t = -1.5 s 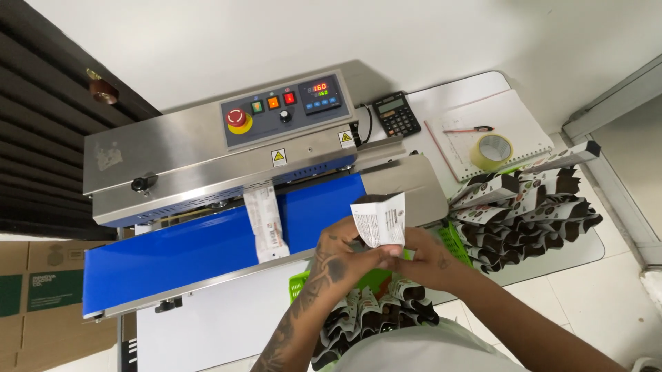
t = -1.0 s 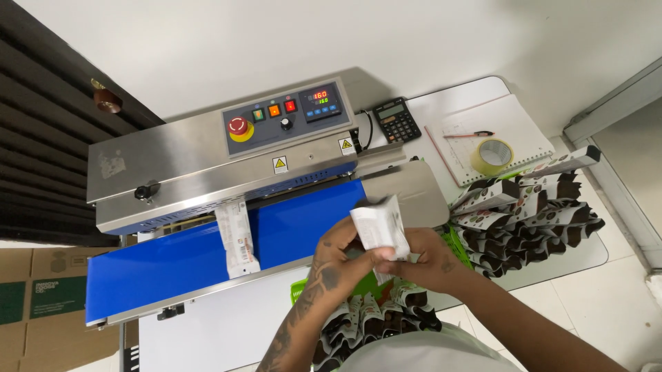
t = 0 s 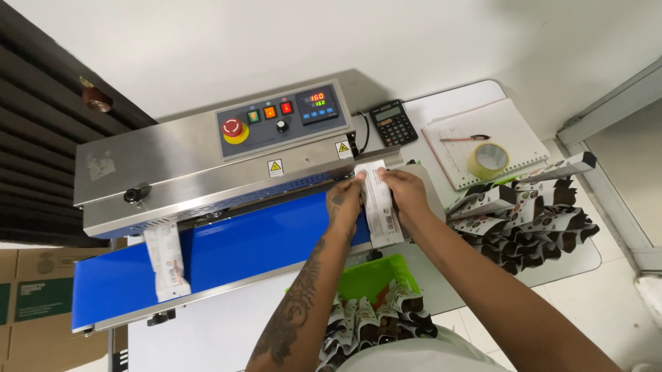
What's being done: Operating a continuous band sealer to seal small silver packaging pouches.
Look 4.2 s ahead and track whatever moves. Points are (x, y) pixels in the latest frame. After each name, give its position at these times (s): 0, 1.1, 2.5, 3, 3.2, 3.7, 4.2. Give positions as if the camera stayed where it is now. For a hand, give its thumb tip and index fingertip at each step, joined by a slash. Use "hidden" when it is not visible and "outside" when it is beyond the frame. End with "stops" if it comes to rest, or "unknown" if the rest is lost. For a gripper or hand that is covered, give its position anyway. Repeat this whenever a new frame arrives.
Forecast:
silver-white packaging pouch: (379, 204) (79, 290) stops
silver-white packaging pouch: hidden hidden (425, 309) (382, 225) (381, 210) (357, 205) (257, 246)
left hand: (364, 177)/(362, 180) (297, 213)/(301, 210) (412, 269)/(384, 240) (380, 204)/(374, 217) (365, 182)/(362, 186) (341, 179)/(339, 184) (319, 241)/(320, 236)
right hand: (378, 173)/(379, 175) (400, 298)/(398, 299) (382, 270)/(373, 270) (383, 196)/(384, 196) (381, 175)/(382, 177) (376, 175)/(375, 173) (333, 298)/(323, 290)

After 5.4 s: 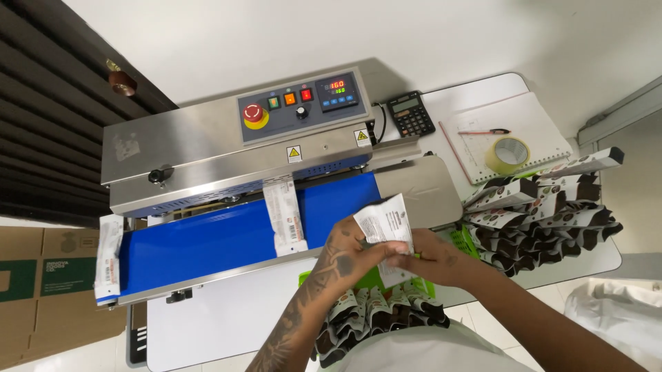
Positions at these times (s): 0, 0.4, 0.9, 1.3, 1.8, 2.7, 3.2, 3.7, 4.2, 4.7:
silver-white packaging pouch: (388, 236) (401, 202) (414, 185) (409, 174) (389, 174) (387, 181) (351, 195) (197, 237) stops
silver-white packaging pouch: hidden hidden hidden hidden hidden hidden hidden (346, 242) (390, 190) (364, 192)
left hand: (420, 252)/(394, 222) (408, 221)/(393, 200) (419, 206)/(401, 188) (406, 198)/(390, 179) (383, 186)/(373, 179) (365, 167)/(364, 170) (336, 175)/(338, 174) (369, 269)/(361, 246) (382, 171)/(381, 175) (354, 170)/(352, 174)
right hand: (394, 254)/(381, 256) (397, 235)/(399, 245) (397, 229)/(409, 244) (428, 182)/(393, 225) (398, 217)/(409, 232) (389, 162)/(391, 162) (342, 298)/(336, 288) (368, 242)/(368, 245) (395, 162)/(398, 166) (391, 163)/(394, 161)

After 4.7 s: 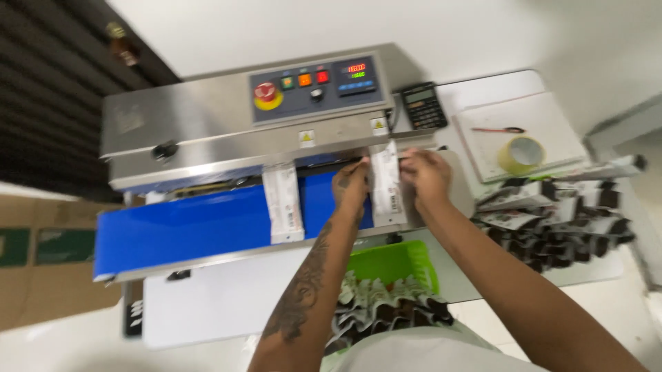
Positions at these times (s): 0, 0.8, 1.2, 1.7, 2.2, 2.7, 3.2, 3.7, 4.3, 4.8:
silver-white packaging pouch: (387, 184) (331, 209) stops
silver-white packaging pouch: hidden (339, 283) (436, 216) (425, 179) (379, 183) (180, 214) stops
silver-white packaging pouch: hidden hidden hidden hidden hidden hidden (397, 264) (442, 218) (489, 195) (440, 192)
left hand: (368, 159)/(364, 163) (363, 272)/(353, 258) (401, 189)/(393, 201) (394, 157)/(392, 160) (361, 160)/(356, 165) (372, 288)/(370, 249) (365, 251)/(361, 260) (407, 218)/(388, 200) (436, 220)/(423, 203) (416, 185)/(410, 183)
right hand: (408, 154)/(411, 152) (356, 258)/(358, 252) (413, 188)/(418, 197) (412, 150)/(412, 153) (363, 223)/(373, 205) (364, 270)/(367, 267) (381, 275)/(377, 253) (396, 254)/(394, 245) (409, 229)/(414, 239) (416, 173)/(413, 180)

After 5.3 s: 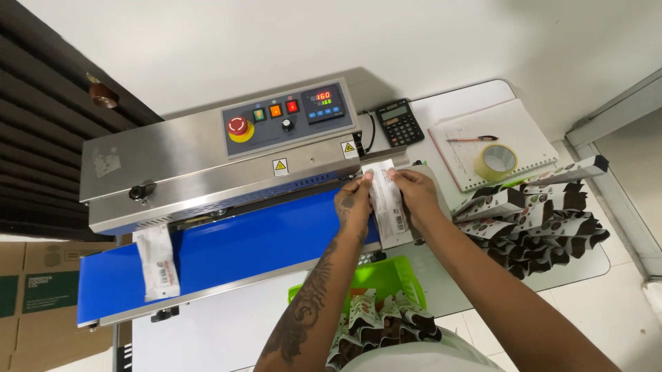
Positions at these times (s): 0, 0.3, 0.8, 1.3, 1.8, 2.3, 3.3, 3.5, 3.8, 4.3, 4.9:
silver-white packaging pouch: (387, 204) (383, 199) (346, 210) (185, 260) stops
silver-white packaging pouch: hidden hidden hidden hidden (361, 277) (414, 260) (401, 227) (391, 217) (388, 197) (346, 207) (132, 288)
left hand: (371, 174)/(373, 184) (364, 172)/(364, 179) (330, 181)/(333, 186) (337, 292)/(348, 277) (398, 270)/(375, 247) (419, 269)/(393, 237) (384, 212)/(386, 211) (388, 195)/(380, 200) (369, 176)/(369, 181) (332, 183)/(335, 186) (369, 320)/(368, 283)
right hand: (391, 171)/(391, 174) (383, 168)/(386, 171) (372, 193)/(373, 196) (355, 295)/(365, 297) (379, 290)/(364, 268) (386, 282)/(381, 262) (391, 240)/(383, 241) (392, 194)/(393, 195) (386, 170)/(387, 170) (371, 230)/(367, 231) (374, 289)/(371, 287)

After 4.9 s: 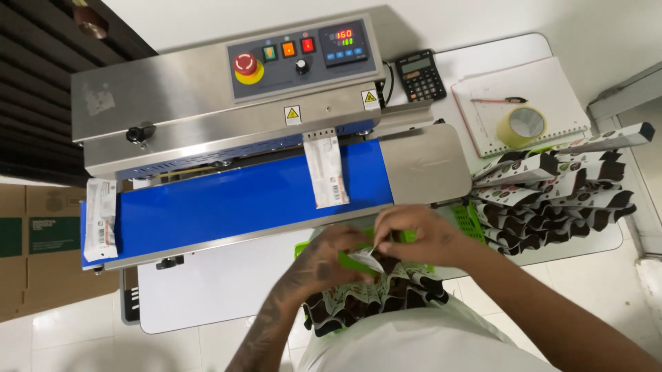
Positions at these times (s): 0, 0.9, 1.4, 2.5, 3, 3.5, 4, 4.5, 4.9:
silver-white packaging pouch: (376, 259) (492, 242) (442, 188) (181, 192) stops
silver-white packaging pouch: hidden hidden hidden hidden (418, 268) (505, 223) (616, 228) (560, 214) (428, 169)
left hand: (377, 279)/(377, 243) (446, 241)/(439, 221) (404, 173)/(394, 190) (330, 152)/(325, 150) (403, 268)/(401, 249) (444, 239)/(436, 214) (455, 240)/(459, 223) (440, 209)/(438, 205) (401, 168)/(391, 173)
right hand: (383, 249)/(380, 246) (409, 241)/(397, 222) (403, 178)/(403, 177) (375, 258)/(365, 243) (394, 241)/(393, 245) (413, 250)/(402, 245) (418, 251)/(411, 243) (416, 234)/(410, 225) (411, 152)/(417, 153)

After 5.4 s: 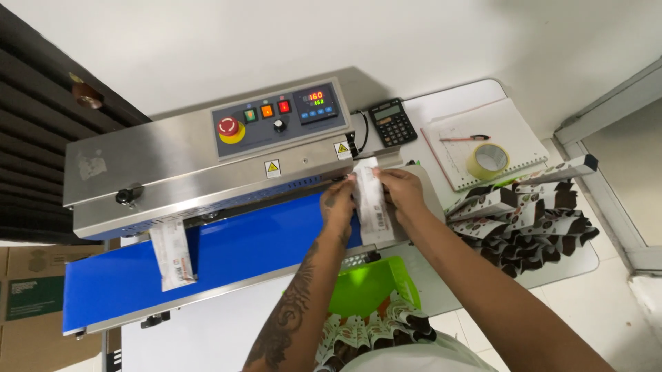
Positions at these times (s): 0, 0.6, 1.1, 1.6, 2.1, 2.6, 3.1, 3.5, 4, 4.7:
silver-white packaging pouch: (371, 202) (330, 230) stops
silver-white packaging pouch: hidden hidden (399, 279) (401, 247) (425, 240) (399, 217) (382, 207) (373, 201) (347, 212) (310, 226)
left hand: (356, 177)/(354, 179) (307, 209)/(309, 204) (389, 262)/(387, 251) (429, 273)/(403, 244) (434, 251)/(418, 232) (403, 225)/(386, 211) (376, 182)/(372, 182) (354, 173)/(355, 178) (324, 186)/(323, 188) (418, 293)/(409, 256)
right hand: (372, 171)/(376, 173) (407, 318)/(388, 319) (392, 267)/(383, 263) (397, 282)/(382, 267) (410, 270)/(404, 267) (390, 237)/(400, 243) (382, 175)/(384, 176) (377, 166)/(380, 168) (372, 274)/(361, 257) (427, 254)/(384, 244)

